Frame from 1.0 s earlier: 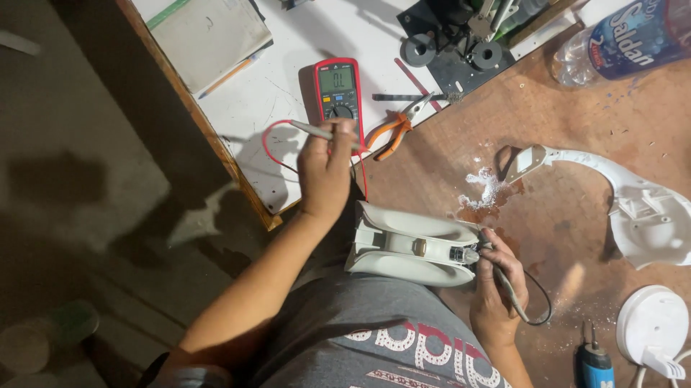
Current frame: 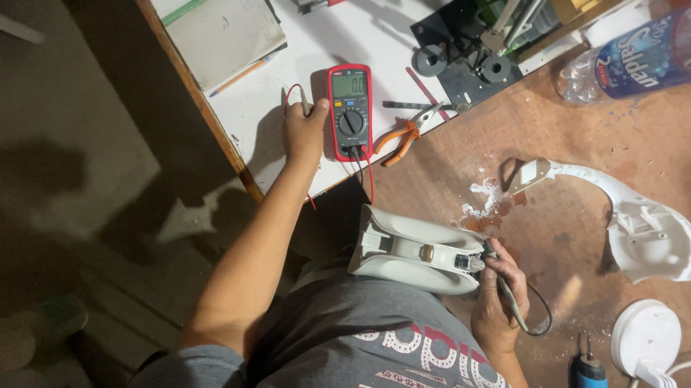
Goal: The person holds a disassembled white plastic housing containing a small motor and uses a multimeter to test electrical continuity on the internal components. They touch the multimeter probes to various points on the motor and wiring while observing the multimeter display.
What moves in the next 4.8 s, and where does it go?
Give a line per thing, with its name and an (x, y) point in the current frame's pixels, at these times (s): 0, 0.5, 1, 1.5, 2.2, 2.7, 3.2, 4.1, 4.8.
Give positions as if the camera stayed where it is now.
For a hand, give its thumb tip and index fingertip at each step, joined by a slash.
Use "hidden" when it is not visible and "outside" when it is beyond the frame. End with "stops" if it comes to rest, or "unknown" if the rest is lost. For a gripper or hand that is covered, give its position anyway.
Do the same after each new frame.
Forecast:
grey multimeter probe with red tip and lead: (307, 110) (472, 194) (481, 214) (486, 230) (486, 237) (483, 236) (488, 241) stops
grey multimeter probe with black tip and lead: (509, 295) (505, 292) (531, 290) (535, 309) (515, 316) (513, 317) (517, 314) stops
left hand: (324, 100)/(318, 117) (491, 184)/(485, 185) (499, 214)/(487, 212) (498, 238)/(491, 223) (495, 253)/(489, 236) (495, 251)/(484, 236) (495, 253)/(482, 239) stops
right hand: (487, 269)/(488, 263) (483, 270)/(483, 263) (512, 275)/(509, 264) (514, 293)/(509, 284) (493, 298)/(492, 290) (488, 298)/(488, 289) (499, 299)/(501, 294) stops

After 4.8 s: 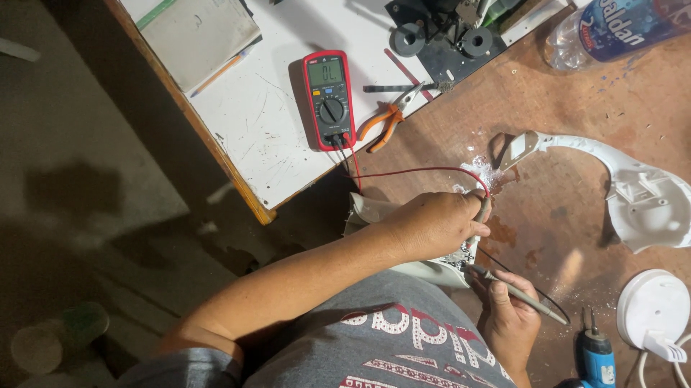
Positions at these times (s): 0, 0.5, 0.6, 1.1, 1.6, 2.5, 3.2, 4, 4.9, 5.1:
grey multimeter probe with red tip and lead: (479, 220) (473, 218) (476, 220) (475, 220) (473, 219) (478, 225) (478, 226) (475, 222) (472, 219) (471, 240)
grey multimeter probe with black tip and lead: (520, 294) (514, 293) (516, 295) (517, 295) (518, 295) (521, 294) (520, 295) (520, 292) (549, 296) (549, 306)
left hand: (487, 233)/(472, 220) (490, 235)/(468, 209) (493, 234)/(470, 216) (487, 230)/(476, 222) (486, 228)/(475, 221) (486, 238)/(473, 226) (485, 238)/(471, 229) (483, 236)/(472, 229) (484, 215)/(474, 210) (483, 234)/(474, 233)
right hand: (498, 282)/(497, 275) (493, 279)/(492, 271) (494, 281)/(493, 271) (494, 281)/(492, 272) (494, 280)/(492, 271) (497, 282)/(496, 275) (497, 282)/(495, 276) (497, 281)/(494, 274) (528, 283)/(520, 272) (525, 294)/(520, 284)

